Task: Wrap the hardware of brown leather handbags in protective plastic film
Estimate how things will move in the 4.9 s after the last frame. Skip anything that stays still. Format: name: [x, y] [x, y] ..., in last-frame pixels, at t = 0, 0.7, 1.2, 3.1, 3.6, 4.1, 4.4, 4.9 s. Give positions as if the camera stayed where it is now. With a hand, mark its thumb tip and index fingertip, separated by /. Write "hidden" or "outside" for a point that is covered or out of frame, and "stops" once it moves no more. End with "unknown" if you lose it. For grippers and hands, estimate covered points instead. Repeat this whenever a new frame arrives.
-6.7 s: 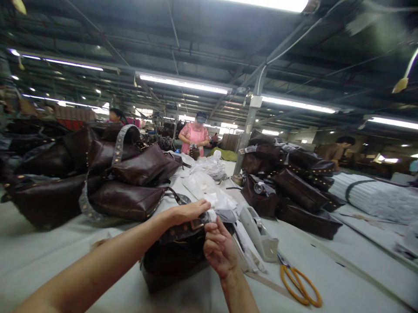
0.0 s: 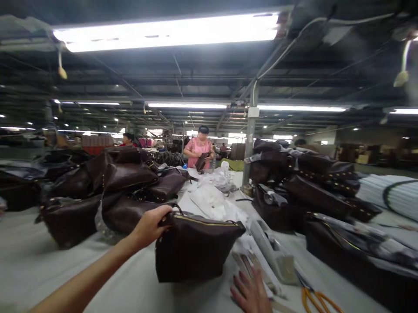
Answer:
brown leather handbag: [195, 247] [185, 271] [192, 274] hidden [188, 231] [188, 237] stops
bunch of translucent plastic sleeves: hidden hidden hidden [218, 211] [232, 219] [252, 231] [248, 260] [234, 269]
left hand: [166, 225]/[173, 217] [132, 257]/[141, 246] [200, 264]/[209, 237] unknown
right hand: [250, 276]/[247, 261] [238, 226]/[232, 226] [248, 235]/[239, 227] [220, 215]/[225, 218] [240, 208]/[244, 210] [257, 221]/[258, 222] [251, 238]/[258, 241] [242, 252]/[242, 255]

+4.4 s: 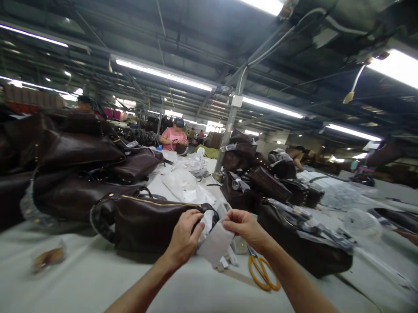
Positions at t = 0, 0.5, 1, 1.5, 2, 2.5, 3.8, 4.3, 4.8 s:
yellow-handled scissors: [261, 269] [261, 269] [261, 269] [261, 269] [257, 266] [256, 267] outside outside outside
bunch of translucent plastic sleeves: [216, 243] [201, 251] [198, 254] [197, 260] [193, 272] [198, 237] outside outside outside
left hand: [204, 224]/[207, 220] [207, 247]/[195, 246] [202, 245]/[193, 249] [202, 247]/[199, 258] [198, 263]/[197, 268] [199, 230]/[198, 237] outside outside outside
right hand: [222, 223]/[226, 225] [212, 236]/[209, 238] [208, 240]/[213, 245] [204, 242]/[211, 246] [265, 267]/[265, 275] [261, 267]/[259, 271] outside outside unknown

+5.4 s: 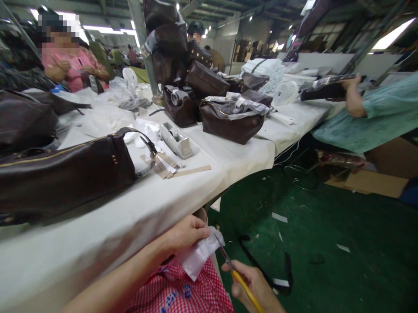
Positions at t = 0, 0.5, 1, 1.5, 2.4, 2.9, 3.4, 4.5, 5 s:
yellow-handled scissors: [236, 275] [239, 277] [242, 279] [240, 283] [238, 282] hidden hidden [195, 159] [195, 159]
bunch of translucent plastic sleeves: [201, 252] [208, 256] [210, 260] [211, 262] [208, 268] [207, 255] [128, 232] [135, 195] [119, 125]
left hand: [214, 235]/[203, 242] [224, 239]/[212, 246] [227, 243]/[214, 251] [227, 247]/[215, 252] [221, 252]/[213, 256] [212, 254]/[205, 257] [132, 210]/[133, 223] [120, 182]/[129, 188] unknown
right hand: [230, 289]/[224, 282] [234, 285]/[220, 269] [246, 293]/[225, 280] [232, 300]/[225, 287] [248, 304]/[225, 288] unknown

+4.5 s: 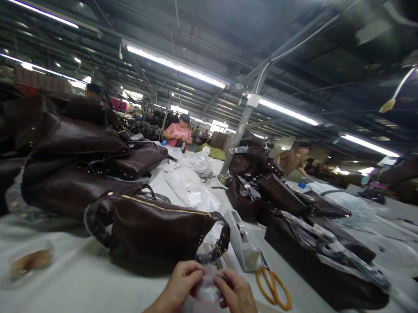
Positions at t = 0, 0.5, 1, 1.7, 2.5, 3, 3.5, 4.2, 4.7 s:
bunch of translucent plastic sleeves: [206, 290] [212, 196] [205, 196] hidden hidden hidden hidden hidden hidden
single translucent plastic sleeve: hidden hidden hidden outside [182, 279] [188, 267] [193, 263] [194, 252] [191, 254]
right hand: [211, 271]/[216, 284] [214, 184]/[217, 188] [213, 184]/[215, 185] [207, 230]/[207, 237] [197, 223]/[203, 228] [199, 226]/[207, 231] [201, 227]/[208, 232] [204, 221]/[211, 226] [204, 223]/[209, 229]

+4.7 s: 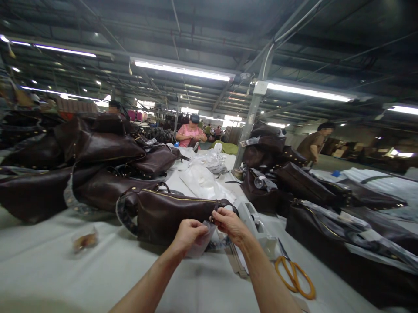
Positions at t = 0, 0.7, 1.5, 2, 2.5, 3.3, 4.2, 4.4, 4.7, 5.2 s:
single translucent plastic sleeve: [202, 239] [202, 240] [202, 239] [202, 239] [204, 237] [207, 236] [207, 223] [210, 220] [208, 218] [207, 217]
left hand: [212, 228]/[206, 233] [212, 227]/[208, 233] [209, 229]/[207, 235] [211, 226]/[207, 231] [215, 219]/[210, 227] [216, 216]/[213, 225] [216, 206]/[215, 210] [217, 205]/[218, 210] [216, 204]/[216, 210] [219, 208]/[214, 207]
right hand: [211, 212]/[218, 218] [210, 211]/[218, 217] [211, 211]/[216, 216] [211, 210]/[215, 214] [212, 210]/[217, 216] [211, 211]/[218, 216] [220, 212]/[214, 199] [225, 216]/[217, 196] [226, 219]/[218, 196] [216, 210]/[212, 204]

